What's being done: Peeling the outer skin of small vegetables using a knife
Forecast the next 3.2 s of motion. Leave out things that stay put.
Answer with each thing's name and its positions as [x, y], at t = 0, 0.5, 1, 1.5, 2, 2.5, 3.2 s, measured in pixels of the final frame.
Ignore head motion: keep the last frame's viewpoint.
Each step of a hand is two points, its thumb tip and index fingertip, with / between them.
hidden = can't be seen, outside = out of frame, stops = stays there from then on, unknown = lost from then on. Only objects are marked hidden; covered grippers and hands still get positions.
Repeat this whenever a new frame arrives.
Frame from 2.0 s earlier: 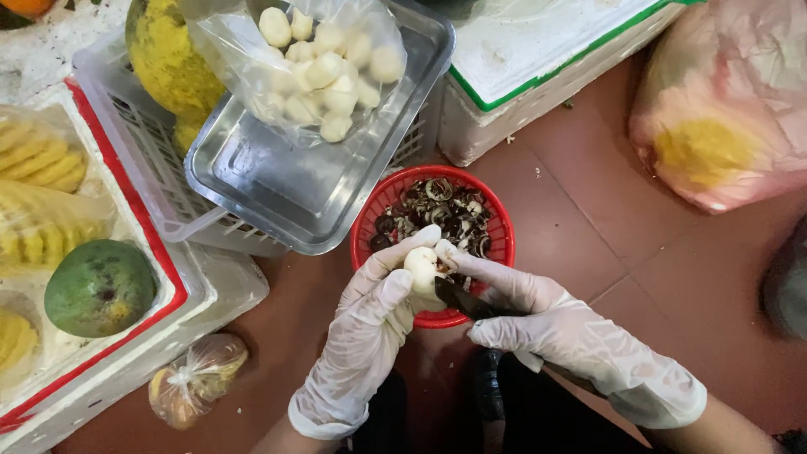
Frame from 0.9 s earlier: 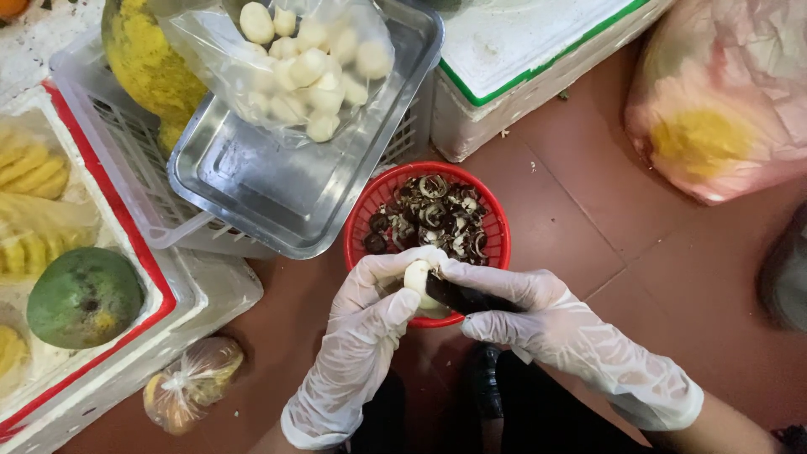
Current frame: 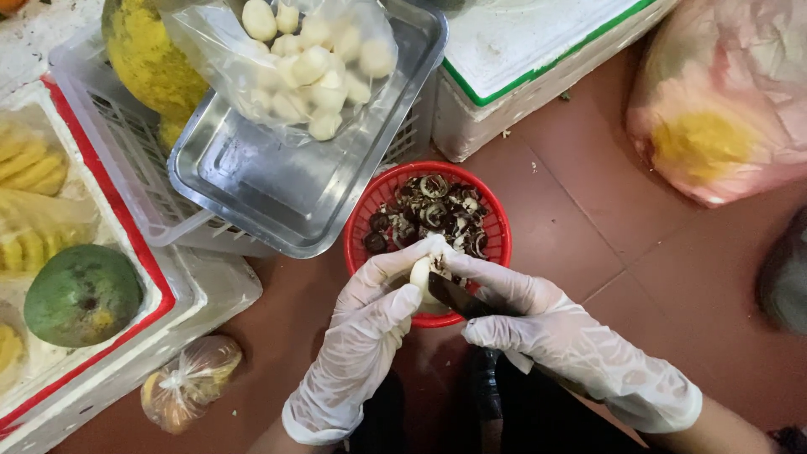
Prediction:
knife with dark blade and wooden handle: [477, 308] [535, 332] [478, 301] [538, 338] [494, 346] [580, 363] [527, 332]
water chestnut: [424, 274] [423, 269] [423, 270] [425, 276] [426, 295] [443, 309] [292, 181]
left hand: [418, 287]/[429, 242] [410, 281]/[426, 234] [416, 285]/[419, 237] [417, 288]/[425, 236] [417, 318]/[424, 254] [432, 332]/[439, 261] [253, 206]/[289, 135]
right hand: [466, 334]/[440, 254] [486, 313]/[461, 248] [470, 330]/[448, 258] [498, 313]/[457, 262] [479, 381]/[452, 288] [544, 326]/[502, 249] [492, 300]/[475, 253]

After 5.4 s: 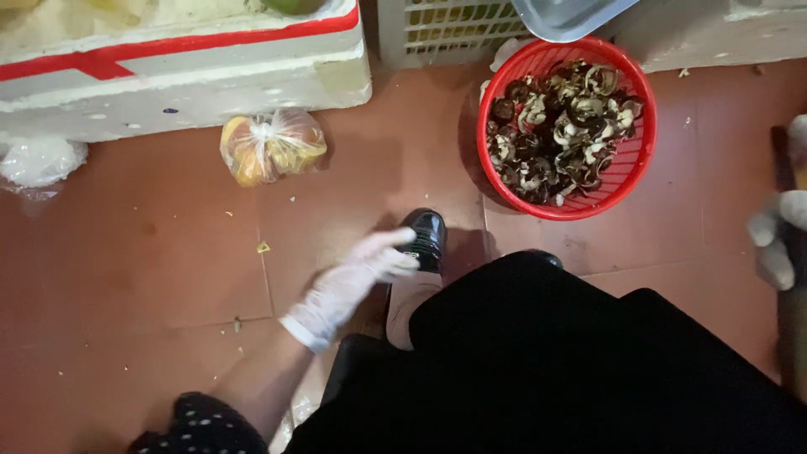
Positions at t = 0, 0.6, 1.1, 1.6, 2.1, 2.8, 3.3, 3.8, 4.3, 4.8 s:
knife with dark blade and wooden handle: hidden hidden [725, 226] [712, 228] [718, 226] [716, 226] [723, 219] outside outside [801, 166]
water chestnut: hidden hidden hidden hidden hidden hidden [601, 111] outside outside [728, 90]
left hand: [395, 247]/[408, 231] [351, 289]/[352, 288] [500, 151]/[495, 144] [530, 134]/[527, 132] [538, 124]/[545, 117] [529, 135]/[522, 135] [599, 132]/[610, 100] outside outside [711, 96]/[715, 76]

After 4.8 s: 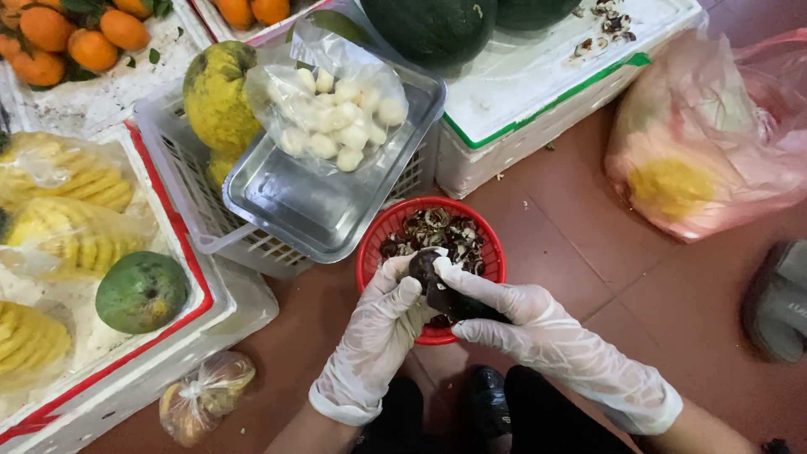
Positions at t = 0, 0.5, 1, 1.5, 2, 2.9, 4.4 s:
left hand: [413, 282]/[421, 258] [415, 285]/[422, 261] [418, 289]/[419, 251] [410, 282]/[422, 264] [406, 273]/[420, 241] [406, 275]/[424, 253] [420, 292]/[430, 250]
right hand: [461, 334]/[443, 270] [458, 325]/[436, 258] [459, 326]/[443, 265] [463, 320]/[443, 272] [458, 315]/[443, 249] [460, 324]/[441, 266] [462, 317]/[444, 268]

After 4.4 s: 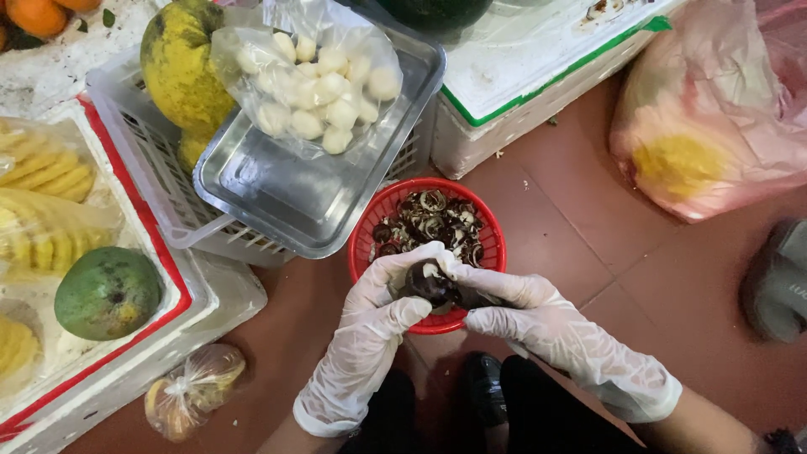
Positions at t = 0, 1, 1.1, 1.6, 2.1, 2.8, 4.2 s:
water chestnut: [429, 281] [420, 267] [422, 268] [422, 272] [424, 275] [430, 284] [430, 282]
left hand: [424, 305]/[433, 252] [412, 284]/[419, 235] [413, 288]/[418, 236] [417, 290]/[425, 239] [418, 296]/[426, 242] [414, 293]/[444, 253] [415, 281]/[438, 247]

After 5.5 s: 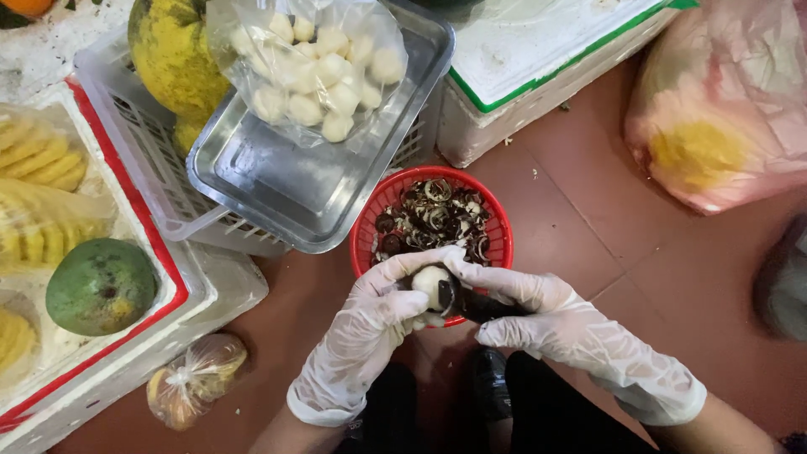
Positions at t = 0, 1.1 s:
knife with dark blade and wooden handle: [492, 308] [513, 297]
water chestnut: [432, 289] [449, 280]
left hand: [424, 302]/[451, 251] [443, 295]/[451, 249]
right hand: [484, 338]/[459, 270] [498, 333]/[478, 260]

